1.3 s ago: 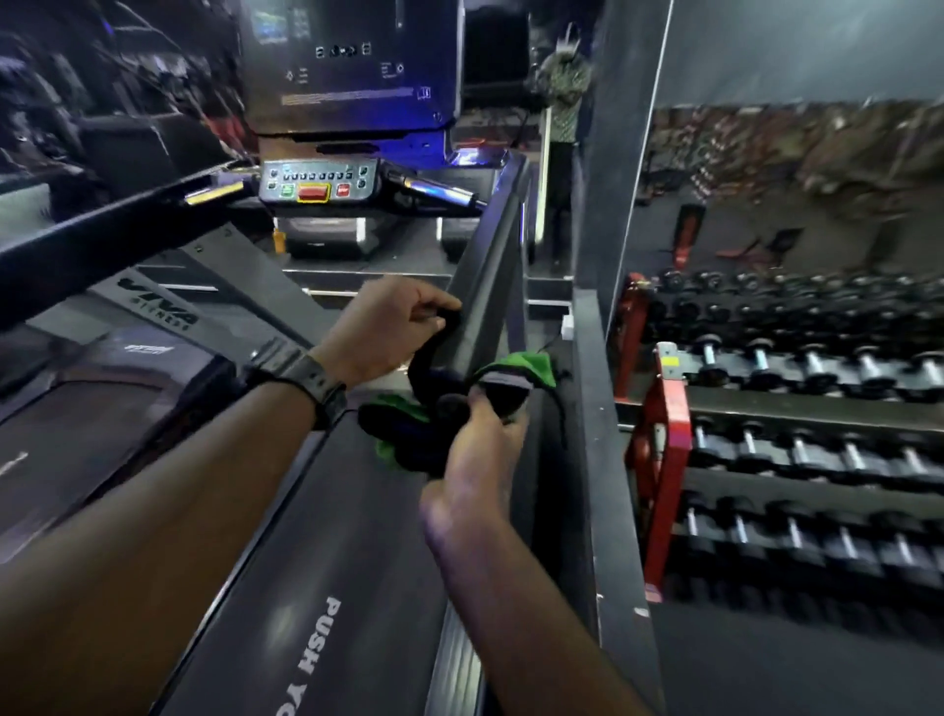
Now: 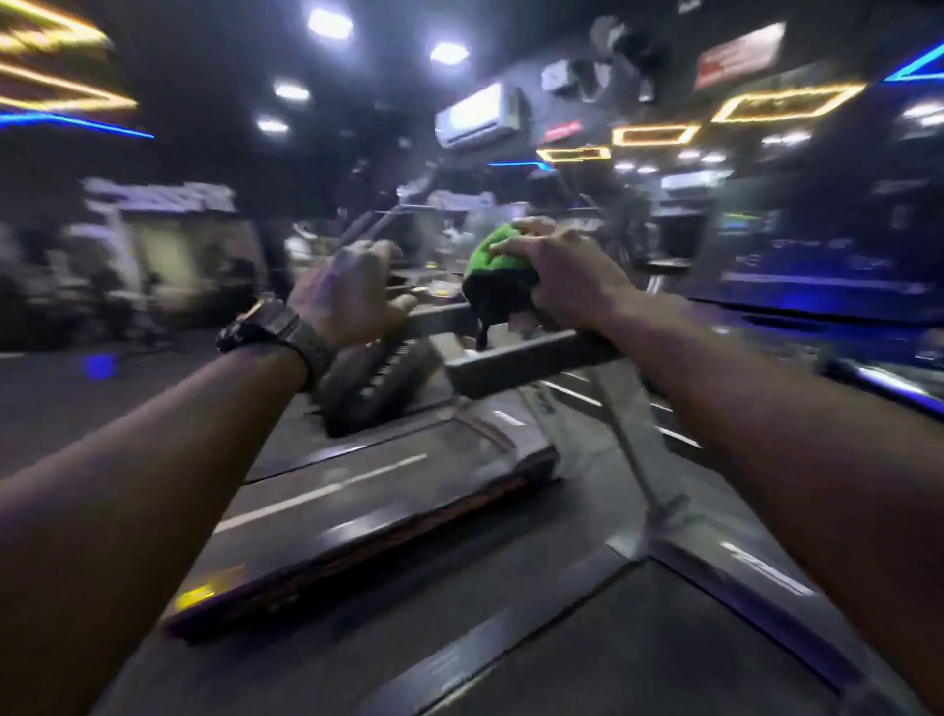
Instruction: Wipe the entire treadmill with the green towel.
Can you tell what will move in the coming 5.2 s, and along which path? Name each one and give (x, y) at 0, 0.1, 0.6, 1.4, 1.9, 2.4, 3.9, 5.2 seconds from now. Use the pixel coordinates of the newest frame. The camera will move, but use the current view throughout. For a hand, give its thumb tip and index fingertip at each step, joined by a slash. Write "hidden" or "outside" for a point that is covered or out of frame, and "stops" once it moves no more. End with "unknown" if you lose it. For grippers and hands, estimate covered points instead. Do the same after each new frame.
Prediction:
green and black towel: (499, 276) (362, 269) outside outside outside outside outside outside
left hand: (404, 300)/(384, 273) (292, 288)/(269, 260) outside outside outside outside outside outside
right hand: (521, 290)/(476, 256) (408, 291)/(359, 252) (32, 418)/outside outside outside outside outside outside

